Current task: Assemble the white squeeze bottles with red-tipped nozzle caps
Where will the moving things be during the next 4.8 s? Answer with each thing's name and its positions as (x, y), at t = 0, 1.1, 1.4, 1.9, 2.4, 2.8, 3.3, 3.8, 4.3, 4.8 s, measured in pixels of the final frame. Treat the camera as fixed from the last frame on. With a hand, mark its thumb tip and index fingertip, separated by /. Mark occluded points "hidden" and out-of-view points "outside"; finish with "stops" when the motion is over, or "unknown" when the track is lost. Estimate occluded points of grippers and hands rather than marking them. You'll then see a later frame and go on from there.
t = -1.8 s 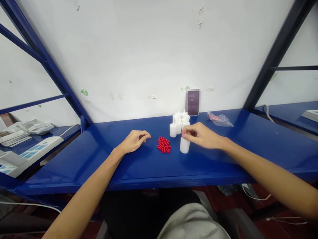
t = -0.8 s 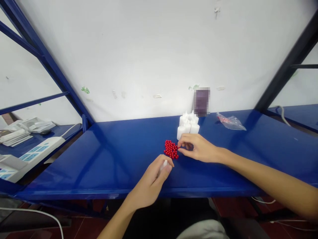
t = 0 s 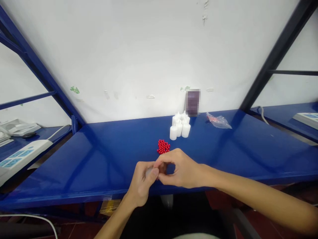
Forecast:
stack of white nozzle caps: (150, 173) (137, 159) (137, 156) (133, 163) (133, 165) (133, 166) (133, 168) (135, 161) hidden hidden
left hand: (157, 168)/(153, 182) (134, 153)/(140, 158) (134, 153)/(142, 156) (133, 149)/(140, 164) (134, 155)/(138, 169) (135, 158)/(138, 170) (134, 160)/(139, 167) (135, 156)/(142, 164) (136, 158)/(139, 166) (136, 150)/(140, 160)
right hand: (157, 179)/(155, 179) (158, 151)/(159, 152) (152, 149)/(153, 151) (135, 155)/(136, 157) (136, 162)/(135, 161) (142, 139)/(142, 138) (163, 154)/(164, 156) (148, 152)/(148, 153) (137, 166)/(135, 166) (141, 137)/(141, 136)

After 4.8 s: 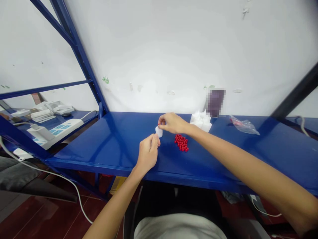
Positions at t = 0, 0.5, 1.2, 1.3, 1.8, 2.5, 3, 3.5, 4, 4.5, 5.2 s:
stack of white nozzle caps: hidden hidden hidden hidden hidden hidden (157, 144) hidden hidden hidden (158, 129)
left hand: (157, 135)/(159, 146) (156, 140)/(158, 150) (155, 139)/(154, 151) (156, 140)/(154, 152) (155, 140)/(159, 148) (164, 138)/(167, 137) (164, 140)/(168, 143) (160, 140)/(161, 156) (163, 149)/(160, 158) (156, 144)/(161, 149) (166, 145)/(161, 155)
right hand: (160, 127)/(160, 126) (176, 139)/(175, 137) (160, 139)/(160, 140) (158, 144)/(158, 145) (157, 147)/(155, 146) (165, 124)/(165, 125) (184, 136)/(184, 137) (182, 138)/(181, 139) (165, 153)/(164, 155) (159, 148)/(158, 149) (160, 119)/(160, 118)

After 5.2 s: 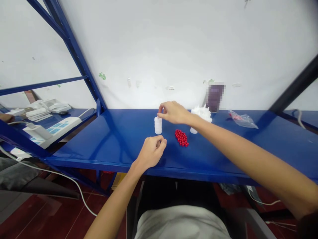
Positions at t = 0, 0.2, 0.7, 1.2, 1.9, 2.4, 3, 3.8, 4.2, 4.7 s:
stack of white nozzle caps: (194, 129) (194, 129) (199, 130) (172, 152) (170, 149) (168, 151) (169, 150) (171, 148) (169, 143) (160, 141)
white nozzle cap: hidden hidden hidden hidden hidden hidden hidden hidden (169, 141) (170, 132)
left hand: (166, 140)/(162, 150) (166, 139)/(161, 149) (166, 140)/(162, 152) (171, 143)/(172, 133) (174, 147)/(176, 151) (168, 139)/(170, 154) (170, 141)/(171, 153) (172, 138)/(173, 151) (170, 146)/(171, 146) (169, 140)/(165, 133)
right hand: (160, 114)/(160, 113) (182, 112)/(183, 112) (198, 127)/(200, 125) (173, 148)/(172, 142) (190, 145)/(190, 145) (171, 144)/(170, 145) (215, 104)/(212, 106) (211, 107)/(213, 113) (210, 120)/(210, 115) (173, 128)/(171, 130)

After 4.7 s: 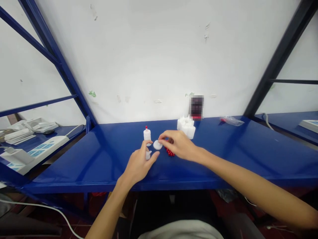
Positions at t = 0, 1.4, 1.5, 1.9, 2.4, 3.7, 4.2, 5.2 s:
stack of white nozzle caps: (148, 155) (140, 169) (138, 170) (143, 157) (151, 158) hidden hidden (147, 154)
white nozzle cap: (158, 145) (157, 137) stops
left hand: (158, 152)/(154, 145) (154, 172)/(142, 178) (147, 185)/(137, 180) (150, 143)/(147, 158) (153, 147)/(154, 160) (158, 148)/(154, 163) (152, 146)/(153, 157) (146, 141)/(148, 155)
right hand: (160, 141)/(159, 142) (170, 138)/(163, 140) (170, 138)/(164, 141) (170, 134)/(167, 136) (154, 154)/(154, 154) (162, 133)/(167, 138) (167, 141)/(166, 143) (149, 144)/(149, 149)

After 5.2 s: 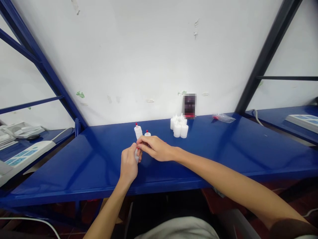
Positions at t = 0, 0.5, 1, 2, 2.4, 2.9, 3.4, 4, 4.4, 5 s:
stack of white nozzle caps: (137, 156) (137, 159) (138, 157) (142, 157) (142, 157) (143, 159) (140, 159) (137, 160) (136, 161) hidden
left hand: (135, 143)/(138, 157) (139, 150)/(141, 156) (137, 144)/(142, 149) (142, 150)/(143, 155) (142, 150)/(144, 156) (142, 148)/(144, 158) (140, 146)/(142, 158) (139, 146)/(139, 154) (138, 151)/(136, 148) (142, 148)/(146, 155)
right hand: (138, 146)/(139, 151) (137, 155)/(136, 154) (146, 128)/(146, 129) (148, 129)/(143, 128) (149, 129)/(145, 125) (165, 139)/(158, 141) (147, 142)/(145, 142) (137, 155)/(136, 153) (135, 159)/(134, 157) (146, 124)/(146, 125)

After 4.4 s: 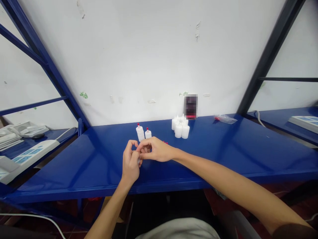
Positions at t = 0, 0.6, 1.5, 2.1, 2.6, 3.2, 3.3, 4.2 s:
stack of white nozzle caps: (139, 160) hidden hidden hidden hidden hidden hidden (147, 132)
left hand: (140, 151)/(138, 148) (144, 148)/(148, 155) (144, 146)/(148, 155) (140, 144)/(145, 147) (140, 147)/(144, 153) (140, 152)/(144, 146) (140, 152)/(144, 146) (145, 147)/(149, 151)
right hand: (137, 158)/(137, 157) (148, 124)/(148, 125) (163, 140)/(158, 143) (146, 145)/(144, 146) (141, 157)/(138, 156) (140, 160)/(139, 159) (140, 160)/(140, 159) (147, 124)/(147, 124)

